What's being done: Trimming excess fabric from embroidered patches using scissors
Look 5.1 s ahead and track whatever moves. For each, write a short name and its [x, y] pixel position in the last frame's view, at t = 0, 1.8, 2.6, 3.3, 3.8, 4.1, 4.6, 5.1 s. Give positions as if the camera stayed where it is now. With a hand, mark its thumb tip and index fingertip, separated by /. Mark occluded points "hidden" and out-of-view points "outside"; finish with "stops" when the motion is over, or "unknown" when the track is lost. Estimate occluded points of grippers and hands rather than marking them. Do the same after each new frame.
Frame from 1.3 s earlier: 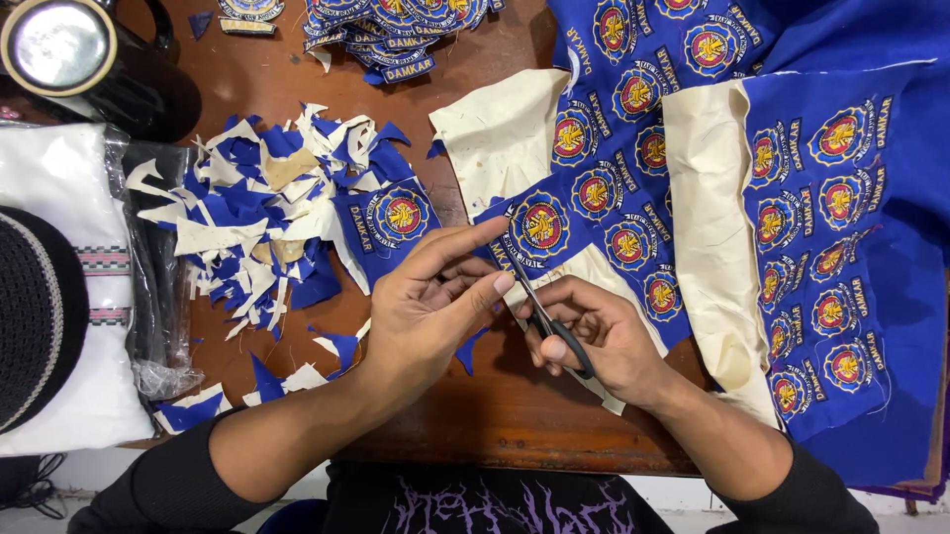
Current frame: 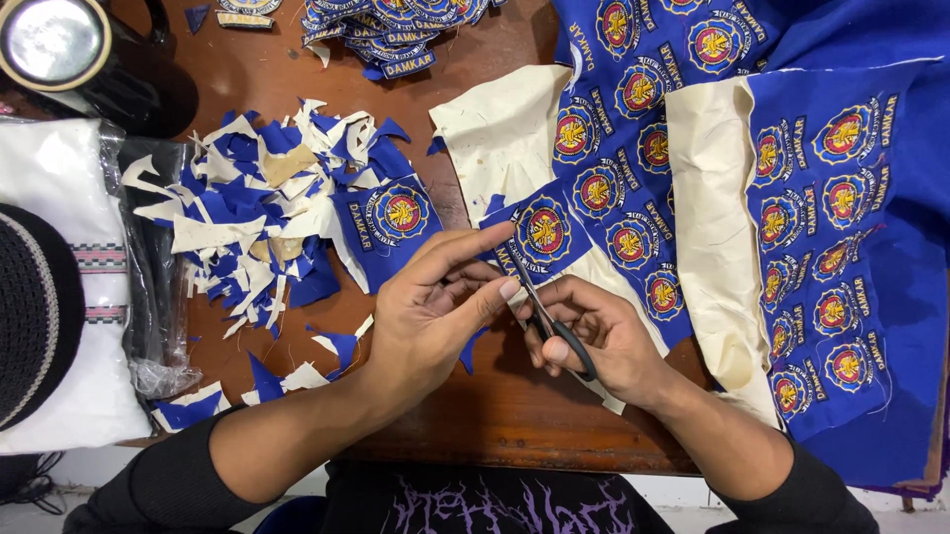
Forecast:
black-handled scissors: [545, 317] [548, 317] [550, 317] [548, 334] [554, 340] [554, 339] [532, 357] [545, 338]
blue embroidered DAMKAR patch: [539, 234] [541, 236] [530, 225] [530, 247] [541, 268] [543, 269] [516, 288] [523, 252]
left hand: [516, 282]/[504, 227] [521, 287]/[512, 232] [506, 281]/[484, 218] [512, 293]/[488, 219] [522, 311]/[503, 235] [521, 314]/[502, 240] [493, 276]/[471, 240] [494, 268]/[485, 249]
right hand: [542, 347]/[523, 314] [545, 347]/[526, 313] [549, 351]/[529, 308] [541, 359]/[528, 312] [546, 364]/[530, 318] [542, 369]/[527, 320] [510, 380]/[522, 331] [526, 358]/[532, 313]

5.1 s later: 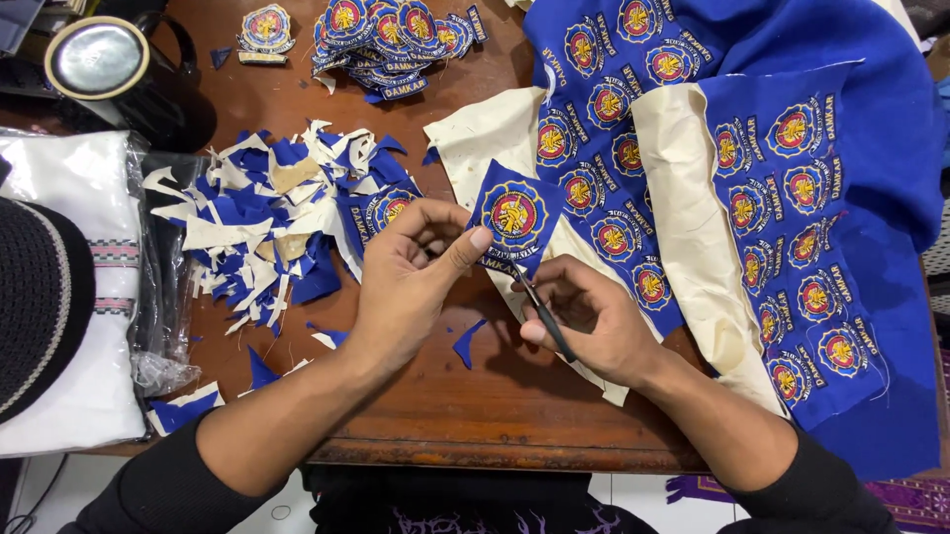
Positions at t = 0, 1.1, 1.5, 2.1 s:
blue embroidered DAMKAR patch: [512, 218] [489, 239] stops
left hand: [486, 231]/[477, 219] [526, 273]/[527, 292] [514, 294]/[506, 274] [516, 273]/[528, 271]
right hand: [522, 328]/[525, 287] [548, 332]/[517, 277] [510, 337]/[524, 276] [536, 326]/[531, 280]

